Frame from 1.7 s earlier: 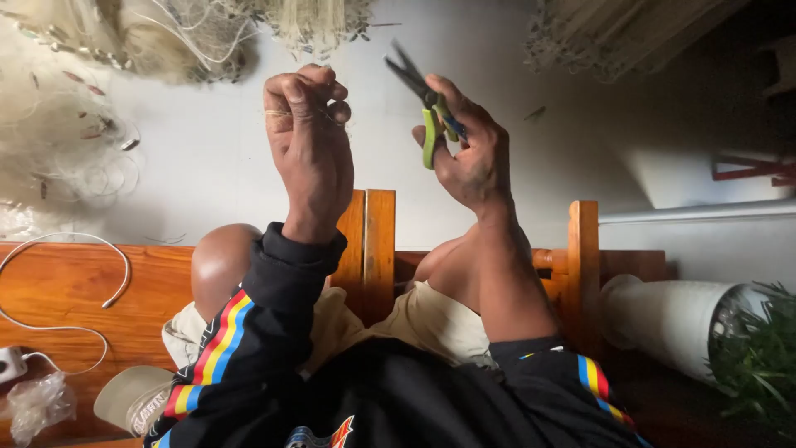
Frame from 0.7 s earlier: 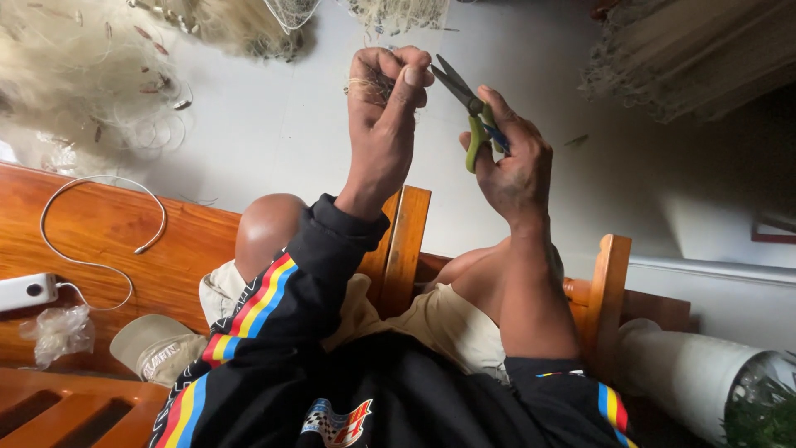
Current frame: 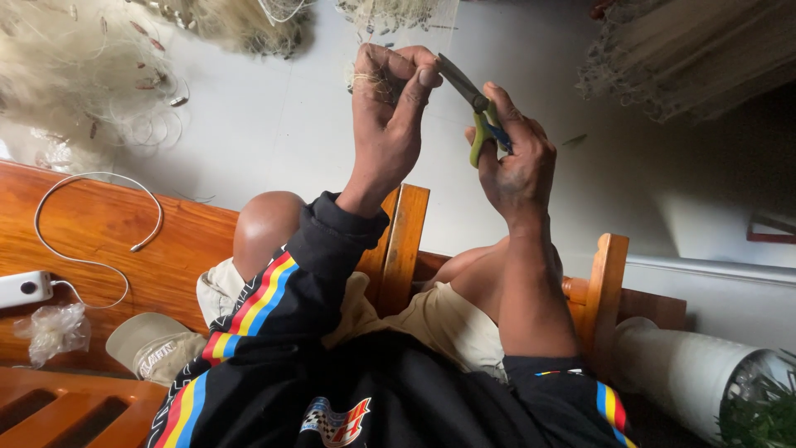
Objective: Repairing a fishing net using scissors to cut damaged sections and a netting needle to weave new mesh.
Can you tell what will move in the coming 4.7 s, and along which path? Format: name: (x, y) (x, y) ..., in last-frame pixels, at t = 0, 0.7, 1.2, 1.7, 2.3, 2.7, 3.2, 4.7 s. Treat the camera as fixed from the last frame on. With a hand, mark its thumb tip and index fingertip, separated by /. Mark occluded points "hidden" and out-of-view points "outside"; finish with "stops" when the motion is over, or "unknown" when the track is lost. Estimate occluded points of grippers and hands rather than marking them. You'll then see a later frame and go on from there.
green-handled scissors: (480, 109) (473, 130) (389, 228) (390, 230) (409, 225) stops
blue netting needle: (499, 134) (420, 206) (390, 233) (393, 238) (604, 41) outside outside (548, 19)
translucent fishing net with weights: (398, 25) (381, 14) (363, 25) (377, 9) outside outside outside outside
left hand: (426, 71)/(409, 81) (380, 51)/(362, 47) outside outside outside/(460, 9) (528, 65)/(482, 40) (515, 44)/(472, 48) (468, 23)/(438, 46)
right hand: (473, 127)/(489, 87) (460, 153)/(468, 136) (408, 237)/(402, 221) (412, 243)/(401, 211) (626, 8)/(601, 34) outside outside (509, 12)/(503, 25)

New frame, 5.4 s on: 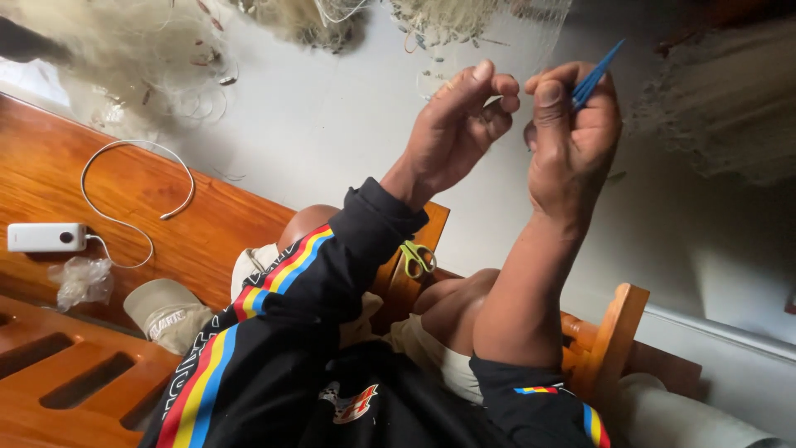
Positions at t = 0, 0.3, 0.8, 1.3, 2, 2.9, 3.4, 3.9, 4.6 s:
blue netting needle: (587, 85) (592, 81) (586, 85) (574, 96) (544, 124) (538, 123) (537, 129) (509, 108) (475, 106)
translucent fishing net with weights: (448, 35) (450, 19) (465, 19) (468, 30) (457, 38) (432, 33) (433, 36) (437, 33) (433, 28)
left hand: (486, 68)/(486, 92) (463, 54)/(486, 65) (443, 63)/(470, 84) (458, 123)/(445, 127) (467, 125)/(431, 132) (465, 120)/(429, 130) (455, 118)/(410, 124) (457, 123)/(409, 118) (460, 124)/(417, 112)
right hand: (550, 81)/(547, 90) (560, 82)/(555, 89) (556, 82)/(551, 91) (541, 95)/(534, 107) (510, 110)/(503, 119) (502, 104)/(488, 113) (521, 130)/(501, 108) (507, 89)/(513, 98) (496, 70)/(510, 73)

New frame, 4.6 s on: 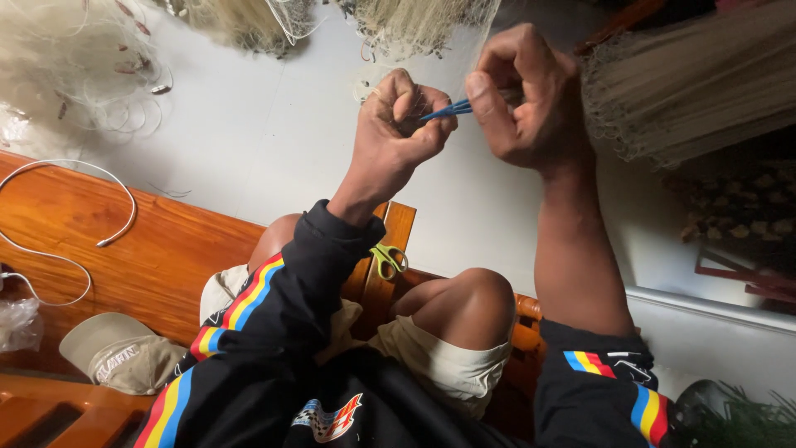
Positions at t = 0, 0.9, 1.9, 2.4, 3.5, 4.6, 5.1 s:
blue netting needle: (458, 108) (414, 239) (445, 110) (548, 186) (490, 146) (457, 114) (465, 143)
left hand: (440, 125)/(399, 116) (435, 98)/(390, 107) (431, 113)/(381, 113) (426, 119)/(383, 115) (405, 122)/(374, 121) (414, 178)/(378, 125) (401, 185)/(418, 126)
right hand: (476, 74)/(488, 77) (396, 226)/(389, 222) (458, 123)/(454, 103) (553, 196)/(541, 182) (492, 154)/(465, 134) (478, 102)/(466, 106) (487, 136)/(483, 113)

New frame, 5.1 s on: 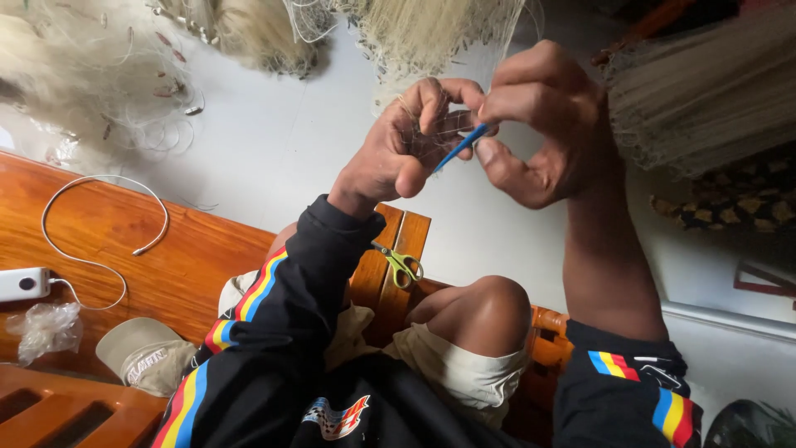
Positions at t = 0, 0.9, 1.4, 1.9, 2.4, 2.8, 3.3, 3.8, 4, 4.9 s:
blue netting needle: (465, 143) (490, 108) (511, 131) (524, 136) (523, 134) (503, 159) (500, 263) (459, 124) (451, 131) (478, 241)
translucent fishing net with weights: (425, 47) (411, 48) (408, 56) (413, 63) (421, 55) (419, 53) (414, 51) (411, 56) (409, 59) (418, 59)
left hand: (405, 183)/(422, 130) (442, 127)/(405, 129) (444, 125)/(398, 137) (447, 130)/(418, 144) (437, 132)/(393, 141) (416, 129)/(387, 134) (420, 122)/(380, 133) (414, 129)/(391, 139) (403, 129)/(399, 139) (431, 146)/(399, 148)
right hand: (486, 136)/(481, 115) (475, 115)/(467, 103) (482, 129)/(469, 147) (494, 135)/(481, 152) (497, 136)/(479, 151) (493, 164)/(464, 169) (509, 264)/(489, 237) (464, 124)/(466, 115) (461, 131)/(462, 123) (486, 272)/(478, 260)

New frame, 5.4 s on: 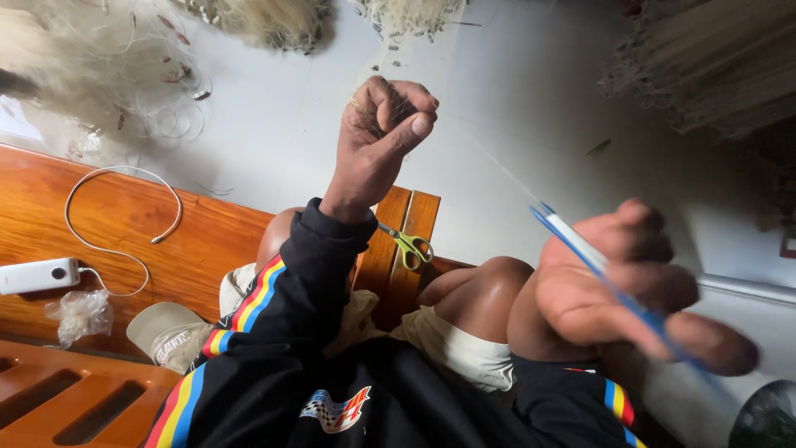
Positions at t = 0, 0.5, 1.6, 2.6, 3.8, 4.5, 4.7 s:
blue netting needle: (622, 296) (679, 136) (462, 84) (451, 215) (495, 155) (420, 222) (397, 215)
translucent fishing net with weights: (408, 22) (412, 27) (406, 31) (418, 31) (396, 37) stops
left hand: (425, 121)/(380, 126) (414, 99)/(374, 114) (429, 107)/(402, 124) (409, 100)/(382, 120) (411, 104)/(396, 130) (384, 100)/(376, 123) (380, 106)/(372, 129)
right hand: (665, 356)/(654, 301) (633, 150)/(632, 144) (474, 95)/(474, 84) (461, 209)/(479, 219) (488, 151)/(489, 142) (422, 222)/(412, 214) (399, 218)/(389, 212)

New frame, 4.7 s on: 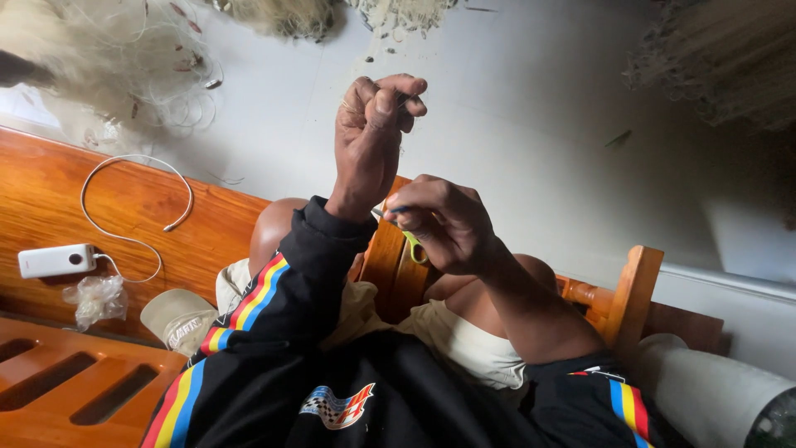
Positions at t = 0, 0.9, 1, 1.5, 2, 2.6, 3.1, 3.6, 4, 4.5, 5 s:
blue netting needle: (400, 210) (388, 226) (405, 201) (407, 310) (463, 54) (479, 40) (460, 36) (686, 95) (416, 175) (410, 270) (469, 48)
translucent fishing net with weights: (403, 20) (415, 42) (417, 46) (429, 57) (421, 17) (426, 12) (420, 24) (425, 40) (417, 43) (410, 34) (401, 19)
left hand: (385, 95)/(377, 120) (407, 120)/(364, 140) (409, 126)/(364, 148) (389, 125)/(368, 151) (412, 42)/(414, 58) (441, 28)/(450, 50) (453, 39)/(441, 75) (428, 66)/(415, 95) (443, 76)/(390, 95) (452, 91)/(398, 99) (414, 47)/(411, 77)
right hand: (403, 214)/(393, 206) (401, 227)/(389, 224) (410, 215)/(401, 212) (422, 269)/(412, 278) (479, 57)/(475, 41) (494, 39)/(490, 31) (471, 43)/(468, 29) (657, 113)/(651, 84) (429, 182)/(424, 169) (443, 257)/(423, 239) (485, 44)/(475, 35)

